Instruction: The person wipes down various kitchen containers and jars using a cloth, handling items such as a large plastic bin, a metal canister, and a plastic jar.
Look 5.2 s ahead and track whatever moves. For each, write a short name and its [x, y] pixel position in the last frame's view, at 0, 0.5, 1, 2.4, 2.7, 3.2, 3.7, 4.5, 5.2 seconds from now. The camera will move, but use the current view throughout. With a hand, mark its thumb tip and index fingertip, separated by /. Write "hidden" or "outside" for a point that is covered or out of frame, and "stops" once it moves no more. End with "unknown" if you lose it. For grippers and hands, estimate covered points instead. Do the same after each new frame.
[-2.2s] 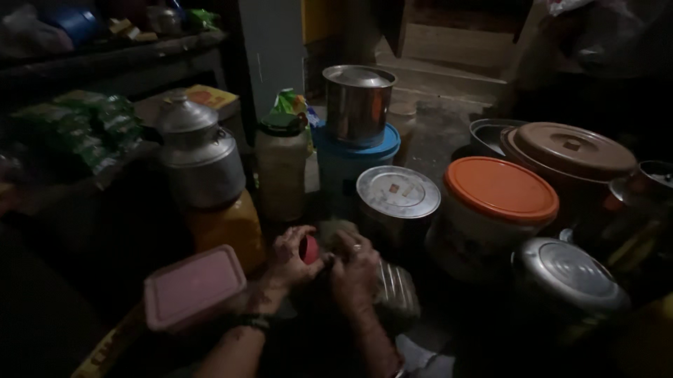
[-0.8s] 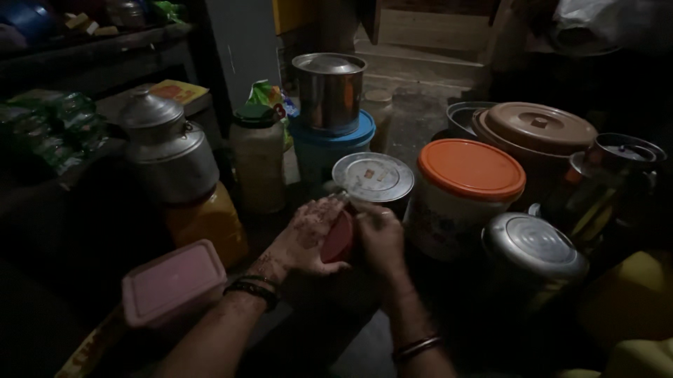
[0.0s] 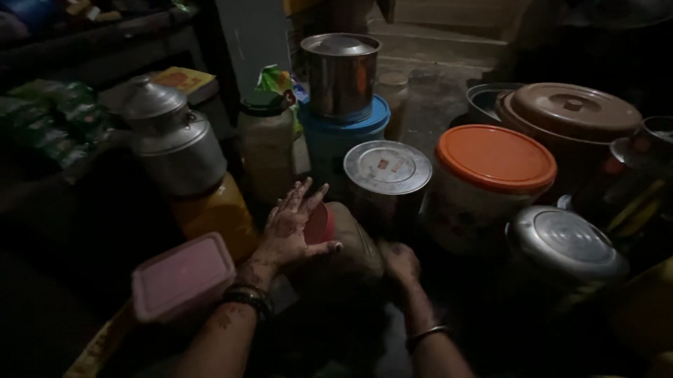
clear plastic jar with red lid: [340, 258] [339, 252] [348, 249] [362, 247] [337, 256] [332, 251] [330, 243] [331, 237] [355, 241]
olive green cloth: [385, 257] [381, 238] [393, 231] [392, 253] [342, 206] [337, 206] [327, 219] [380, 233] [375, 189]
left hand: [337, 247]/[324, 185] [344, 237]/[333, 187] [355, 235]/[332, 170] [371, 227]/[350, 186] [332, 235]/[325, 193] [326, 231]/[318, 192] [306, 202]/[287, 187] [317, 225]/[293, 175] [362, 220]/[355, 190]
right hand: [381, 243]/[386, 246] [378, 233]/[385, 230] [396, 233]/[398, 225] [396, 234]/[387, 236] [355, 209]/[350, 208] [352, 218]/[343, 215] [324, 247]/[327, 228] [377, 232]/[381, 226] [373, 209]/[360, 194]

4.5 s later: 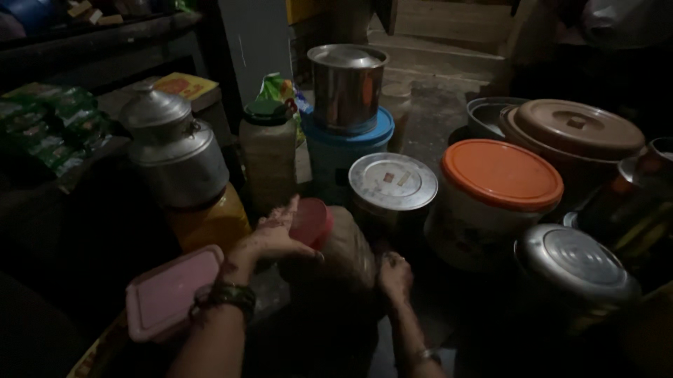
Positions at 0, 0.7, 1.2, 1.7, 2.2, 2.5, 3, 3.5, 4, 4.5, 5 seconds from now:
clear plastic jar with red lid: [334, 262] [361, 268] [341, 262] [327, 278] [333, 278] [333, 284] [343, 286] [367, 261] [329, 283] [321, 280] [336, 247]
olive green cloth: [384, 257] [385, 214] [389, 246] [357, 275] [378, 271] [378, 286] [409, 282] [409, 225] [371, 232] [354, 221] [371, 212]
left hand: [320, 250]/[295, 196] [368, 245]/[361, 213] [316, 243]/[310, 244] [284, 252]/[289, 267] [333, 293]/[316, 249] [322, 303]/[321, 248] [380, 313]/[376, 260] [393, 281]/[376, 219] [349, 299]/[344, 233] [340, 273]/[322, 221] [357, 249]/[300, 201]
right hand: [380, 256]/[384, 249] [383, 235]/[368, 220] [387, 273]/[395, 251] [319, 286]/[314, 267] [369, 290]/[365, 273] [340, 294]/[330, 279] [417, 285]/[421, 278] [416, 240]/[416, 222] [381, 256]/[365, 229] [353, 255]/[343, 225] [360, 246]/[354, 227]

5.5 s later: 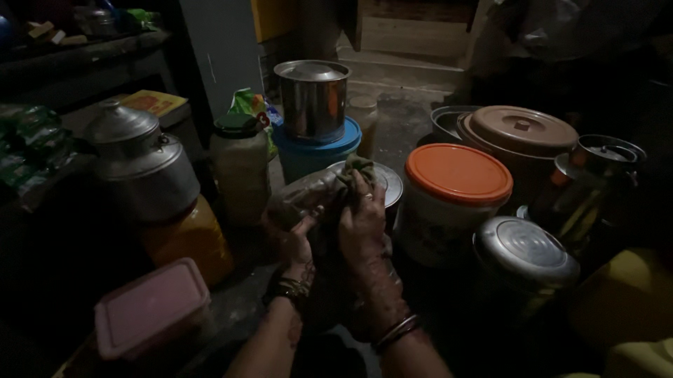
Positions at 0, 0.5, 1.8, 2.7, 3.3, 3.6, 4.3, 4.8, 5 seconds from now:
clear plastic jar with red lid: [324, 231] [363, 268] [347, 268] [340, 252] [309, 258] [309, 260] [294, 266] [299, 271] [310, 268]
olive green cloth: [357, 176] [330, 212] [354, 193] [411, 223] [341, 212] [350, 235] [304, 206] [314, 211] [364, 282]
left hand: [301, 220]/[285, 210] [284, 227]/[300, 213] [298, 239]/[304, 231] [361, 221]/[350, 197] [316, 228]/[298, 193] [306, 241]/[294, 196] [293, 233]/[279, 200] [290, 240]/[290, 204] [303, 240]/[294, 202]
right hand: [349, 203]/[355, 170] [295, 243]/[286, 221] [338, 200]/[347, 200] [407, 233]/[411, 219] [330, 250]/[339, 231] [350, 235]/[352, 227] [314, 231]/[310, 220] [333, 236]/[333, 230] [369, 277]/[366, 279]

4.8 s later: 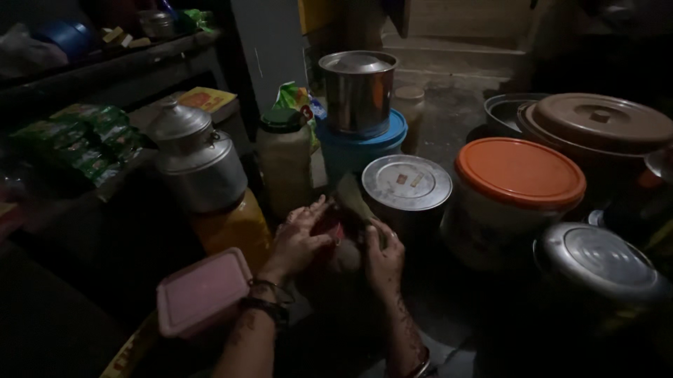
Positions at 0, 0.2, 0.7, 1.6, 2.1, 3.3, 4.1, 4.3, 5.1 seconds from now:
clear plastic jar with red lid: [336, 268] [348, 266] [351, 277] [352, 272] [359, 258] [343, 252] [369, 167] [367, 127] [421, 106]
olive green cloth: [354, 205] [403, 280] [336, 207] [409, 225] [414, 242] [419, 285] [429, 238] [432, 223] [429, 194]
left hand: [329, 236]/[330, 198] [342, 236]/[334, 196] [360, 258]/[349, 224] [374, 254]/[342, 203] [373, 243]/[337, 207] [318, 250]/[331, 249] [360, 195]/[353, 180] [388, 156]/[362, 139] [403, 171]/[365, 145]
right hand: [373, 232]/[373, 225] [408, 276]/[404, 277] [348, 203]/[351, 199] [408, 242]/[417, 237] [405, 241]/[409, 240] [406, 289]/[406, 283] [440, 230]/[421, 231] [444, 206]/[426, 205] [411, 195]/[415, 196]

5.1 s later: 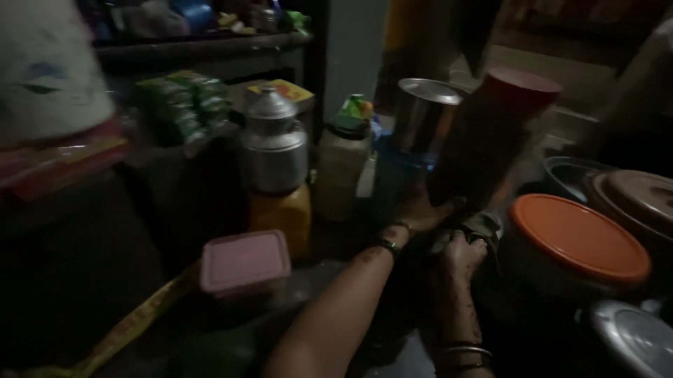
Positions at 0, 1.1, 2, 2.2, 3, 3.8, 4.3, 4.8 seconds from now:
clear plastic jar with red lid: [489, 147] [471, 159] [471, 159] [468, 158] [249, 215] [216, 249] stops
olive green cloth: [471, 231] [394, 285] [440, 312] stops
plastic box with pink lid: [245, 268] [417, 310] [445, 322] stops
left hand: [457, 202]/[424, 170] [375, 293]/[376, 268] [424, 266]/[416, 237] [425, 211]/[401, 182] [228, 247]/[213, 220] [207, 266]/[150, 266] [418, 229]/[391, 218] [437, 247]/[419, 220]
right hand: [454, 227]/[456, 229] [391, 302]/[390, 289] [469, 247]/[475, 245] [464, 210]/[505, 190] [261, 278]/[299, 220] [279, 258]/[286, 227] [475, 229]/[506, 224] [453, 238]/[461, 228]

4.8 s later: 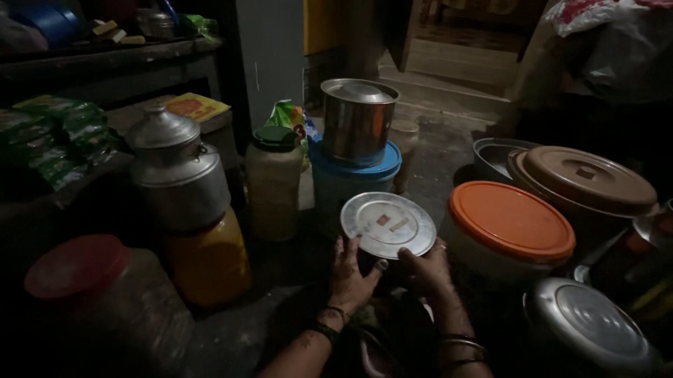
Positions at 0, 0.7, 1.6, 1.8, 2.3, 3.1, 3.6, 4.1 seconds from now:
olive green cloth: [389, 336] [389, 336] [437, 346] [395, 337] [395, 330] [421, 313] [433, 323] [378, 316]
plastic box with pink lid: [394, 347] [394, 347] [383, 332] [391, 331] [394, 335] [383, 326] [385, 326] [400, 335]
steel canister with sticker on lid: [386, 244] [292, 239] stops
left hand: [384, 264]/[361, 235] [332, 303]/[326, 273] [352, 305]/[352, 307] [339, 300]/[344, 314] [346, 305]/[346, 302] [353, 313]/[346, 303] [348, 307]/[346, 306] [350, 314]/[344, 307]
right hand: [401, 248]/[408, 235] [358, 303]/[359, 273] [394, 320]/[391, 301] [355, 333]/[354, 314] [360, 323]/[355, 312] [390, 307]/[382, 291] [406, 334]/[414, 316] [371, 337]/[370, 312]

